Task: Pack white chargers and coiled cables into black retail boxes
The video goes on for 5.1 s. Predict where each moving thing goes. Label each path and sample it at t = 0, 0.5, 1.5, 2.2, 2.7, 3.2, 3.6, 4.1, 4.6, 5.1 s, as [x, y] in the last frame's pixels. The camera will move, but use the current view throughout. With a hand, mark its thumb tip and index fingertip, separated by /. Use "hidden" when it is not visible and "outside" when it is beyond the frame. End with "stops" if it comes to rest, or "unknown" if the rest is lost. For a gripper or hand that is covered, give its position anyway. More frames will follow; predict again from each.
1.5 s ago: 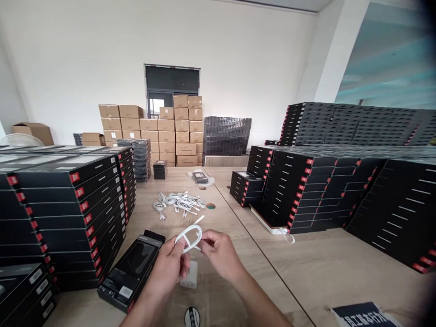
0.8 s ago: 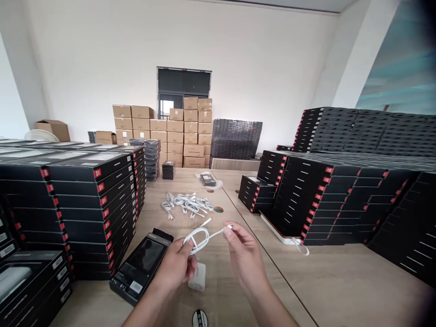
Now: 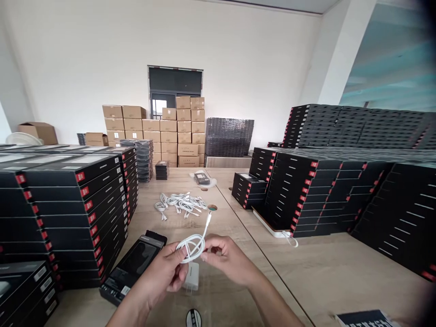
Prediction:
coiled white cable: [191, 247] [193, 250] [213, 246] [221, 241] [204, 245] [193, 247] [192, 257] [187, 252] [184, 252] [193, 261]
clear tray with white charger: [193, 293] [193, 293] [193, 293] [197, 246] [189, 237] [183, 234] [183, 237] [178, 235] [176, 237] [185, 244]
left hand: [192, 243]/[193, 255] [196, 245]/[196, 263] [198, 246]/[197, 259] [192, 255]/[185, 259] [193, 251]/[188, 242] [189, 242]/[185, 237] [193, 244]/[186, 241] [188, 242]/[181, 240] [180, 241]/[179, 223] [191, 246]/[186, 221]
right hand: [200, 255]/[200, 256] [200, 245]/[198, 248] [217, 222]/[212, 228] [225, 224]/[217, 228] [212, 226]/[202, 219] [205, 232]/[197, 216] [194, 243]/[191, 226] [189, 244]/[186, 225] [195, 241]/[193, 229] [202, 232]/[201, 226]

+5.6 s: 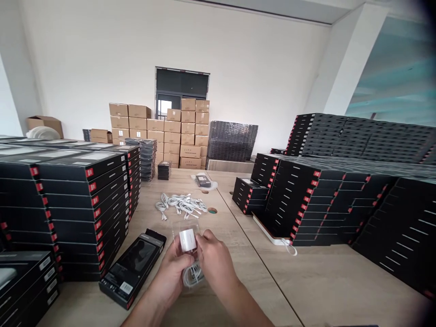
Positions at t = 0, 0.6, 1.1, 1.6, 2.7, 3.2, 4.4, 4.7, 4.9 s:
coiled white cable: [193, 274] [183, 268] [185, 267] [182, 267] [182, 265] [183, 262] [193, 249] [195, 229] [191, 234]
clear tray with white charger: [189, 252] [180, 249] [180, 250] [177, 250] [178, 247] [177, 245] [201, 239] [207, 224] [202, 227]
black retail box: [134, 266] [134, 266] [134, 266] [134, 266] [134, 266] [134, 266] [147, 264] [168, 259] [164, 255]
left hand: [196, 257]/[196, 235] [180, 254]/[182, 230] [178, 256]/[181, 231] [177, 256]/[177, 230] [180, 255]/[183, 237] [176, 253]/[182, 235] [162, 261]/[163, 229] [178, 269]/[185, 225] [177, 262]/[182, 220]
right hand: [202, 245]/[194, 242] [193, 256]/[187, 229] [197, 246]/[186, 229] [191, 247]/[183, 227] [194, 247]/[190, 224] [196, 248]/[190, 230] [220, 226]/[219, 219] [226, 223]/[229, 212] [222, 224]/[224, 212]

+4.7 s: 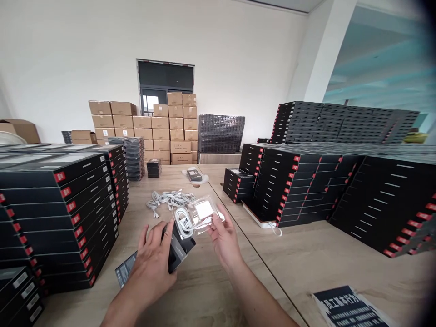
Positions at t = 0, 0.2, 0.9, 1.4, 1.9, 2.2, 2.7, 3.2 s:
coiled white cable: [184, 223] [180, 228] [190, 249] [197, 240] [197, 262] [196, 248] [196, 254] [196, 245]
clear tray with white charger: [196, 216] [191, 220] [194, 235] [189, 230] [189, 259] [186, 249] [187, 254] [186, 244]
black retail box: [157, 256] [153, 253] [172, 252] [189, 263] [189, 258] [186, 250] [187, 253] [186, 248]
left hand: [170, 263]/[174, 220] [168, 257]/[170, 215] [171, 270]/[178, 219] [185, 251]/[157, 213] [180, 248]/[180, 226] [175, 241]/[177, 232] [172, 238]/[179, 231] [174, 241]/[176, 221]
right hand: [214, 213]/[217, 202] [210, 215]/[213, 204] [198, 244]/[193, 230] [206, 218]/[196, 215] [210, 214]/[203, 212] [201, 227]/[201, 232] [198, 229]/[199, 225] [200, 228]/[197, 224]

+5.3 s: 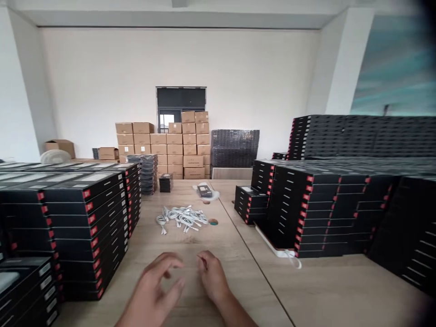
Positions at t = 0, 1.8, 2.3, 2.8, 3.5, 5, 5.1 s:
black retail box: hidden hidden hidden [164, 263] [143, 277] [128, 289] [128, 289]
clear tray with white charger: hidden hidden hidden hidden [203, 246] [183, 300] [183, 300]

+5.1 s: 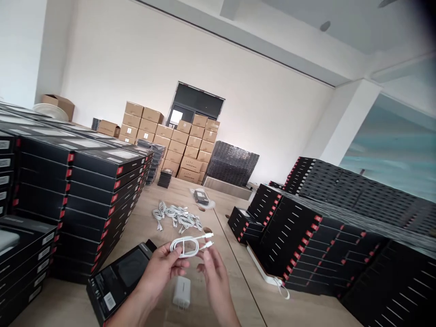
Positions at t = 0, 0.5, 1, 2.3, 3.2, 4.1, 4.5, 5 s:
clear tray with white charger: [181, 302] [181, 302] [181, 302] [181, 302] [181, 302] [181, 302] [181, 302] [194, 282]
coiled white cable: [186, 246] [196, 261] [196, 260] [190, 254] [195, 263] [195, 258] [221, 286] [224, 270]
left hand: [187, 247]/[185, 249] [194, 253]/[195, 266] [196, 256]/[195, 267] [189, 252]/[187, 261] [191, 266]/[192, 273] [196, 260]/[193, 272] [190, 274]/[177, 289] [183, 288]/[181, 291]
right hand: [204, 252]/[204, 242] [211, 252]/[202, 255] [217, 249]/[210, 249] [222, 250]/[220, 253] [204, 256]/[201, 267] [208, 254]/[211, 262] [236, 251]/[225, 261] [232, 251]/[228, 247]

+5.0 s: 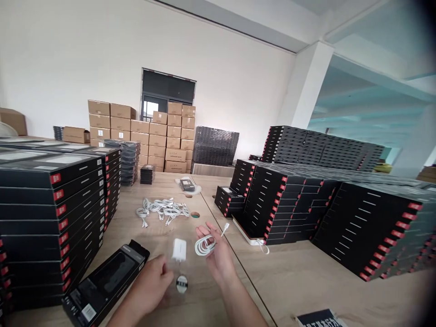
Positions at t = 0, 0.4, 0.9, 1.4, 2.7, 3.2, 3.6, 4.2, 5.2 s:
clear tray with white charger: [180, 263] [176, 242] [168, 235] [162, 237] [163, 246] [166, 252] [165, 255] [158, 252] [153, 248]
coiled white cable: [205, 244] [186, 251] [175, 250] [169, 252] [168, 263] [170, 269] [166, 274] [160, 270] [157, 265]
left hand: [168, 272]/[166, 275] [173, 246]/[169, 238] [166, 242]/[165, 235] [164, 241]/[160, 238] [171, 249]/[170, 232] [174, 254]/[175, 234] [171, 256]/[173, 240] [161, 252]/[162, 237] [155, 252]/[156, 232]
right hand: [209, 226]/[207, 223] [190, 235]/[188, 223] [184, 240]/[180, 232] [173, 243]/[169, 236] [178, 237]/[178, 235] [177, 239]/[173, 229] [177, 245]/[170, 234] [167, 262]/[166, 230] [169, 256]/[174, 227]

